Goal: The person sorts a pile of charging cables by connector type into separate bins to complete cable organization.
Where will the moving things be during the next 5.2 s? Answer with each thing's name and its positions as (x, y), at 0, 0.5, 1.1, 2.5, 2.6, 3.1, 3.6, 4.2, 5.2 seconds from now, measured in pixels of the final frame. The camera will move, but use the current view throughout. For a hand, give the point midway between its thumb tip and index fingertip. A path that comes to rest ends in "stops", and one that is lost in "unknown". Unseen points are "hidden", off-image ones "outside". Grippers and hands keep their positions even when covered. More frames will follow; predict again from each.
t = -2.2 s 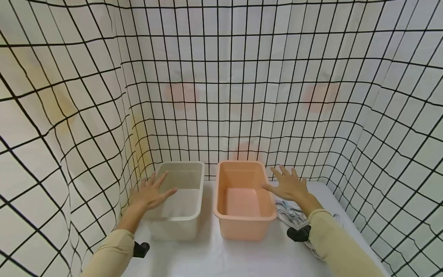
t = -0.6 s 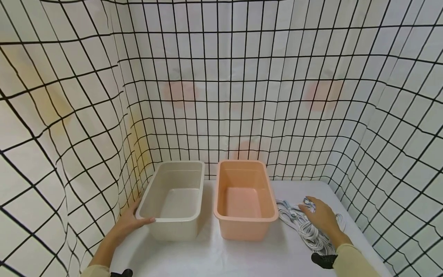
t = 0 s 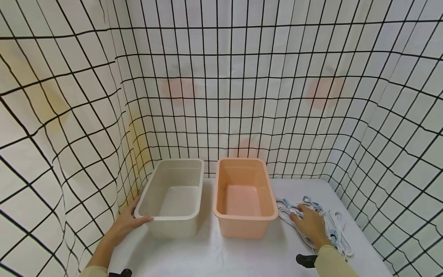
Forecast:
small bundled light-blue charging cable: (288, 205) (288, 206) (289, 206) (296, 193) (296, 191) (289, 182) (279, 177) (266, 172) (236, 169)
right hand: (297, 209) (295, 212) (301, 210) (305, 194) (305, 193) (297, 185) (287, 178) (274, 173) (244, 169)

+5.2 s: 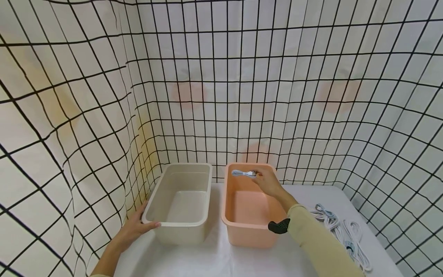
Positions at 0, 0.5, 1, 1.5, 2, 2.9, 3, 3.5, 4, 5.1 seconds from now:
small bundled light-blue charging cable: (244, 174) (223, 176) (211, 175) (203, 175) (193, 172) (195, 197) stops
right hand: (253, 174) (232, 176) (220, 175) (211, 175) (202, 171) (204, 173) (204, 173) (207, 172) (215, 172) (235, 170)

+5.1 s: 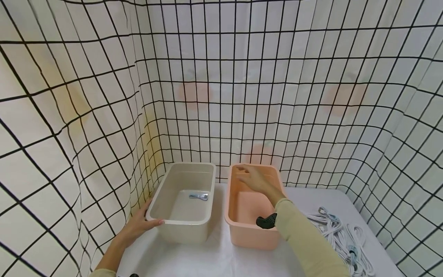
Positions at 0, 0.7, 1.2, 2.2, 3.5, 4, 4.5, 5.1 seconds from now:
right hand: (239, 171) (258, 173) (267, 173) (297, 179) (324, 200) (330, 208) (338, 215) (334, 218)

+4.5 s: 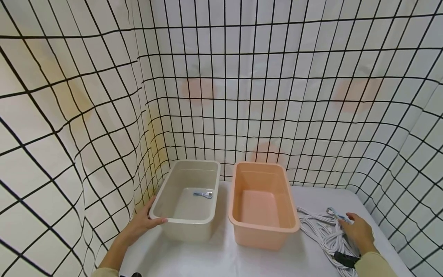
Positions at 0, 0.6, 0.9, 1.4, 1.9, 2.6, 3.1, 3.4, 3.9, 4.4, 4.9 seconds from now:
small bundled blue-gray charging cable: (338, 215) (338, 216) (338, 215) (340, 217) (339, 212) (339, 204) (335, 196) (333, 192) (327, 185) (320, 181) (309, 178)
right hand: (347, 216) (343, 219) (344, 217) (347, 218) (347, 213) (348, 203) (344, 196) (342, 192) (336, 186) (328, 181) (316, 177)

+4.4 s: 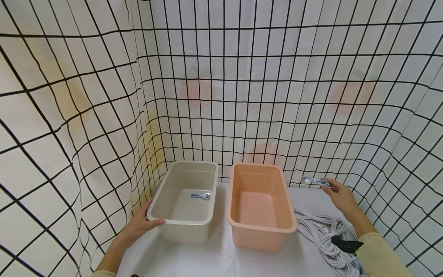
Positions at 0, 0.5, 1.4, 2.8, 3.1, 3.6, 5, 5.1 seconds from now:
small bundled blue-gray charging cable: (316, 182) (306, 178) (284, 175) (248, 167) (239, 167) (227, 168) (185, 195) (185, 195)
right hand: (324, 181) (312, 178) (291, 175) (255, 166) (246, 167) (234, 167) (213, 169) (212, 169)

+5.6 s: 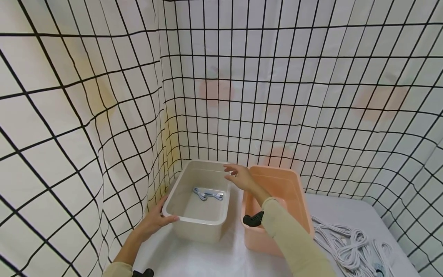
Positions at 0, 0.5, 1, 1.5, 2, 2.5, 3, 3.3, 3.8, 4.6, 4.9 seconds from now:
right hand: (227, 170) (230, 173) (238, 175) (242, 175) (247, 176) (255, 176) (262, 179) (268, 179) (276, 181) (294, 186) (303, 188)

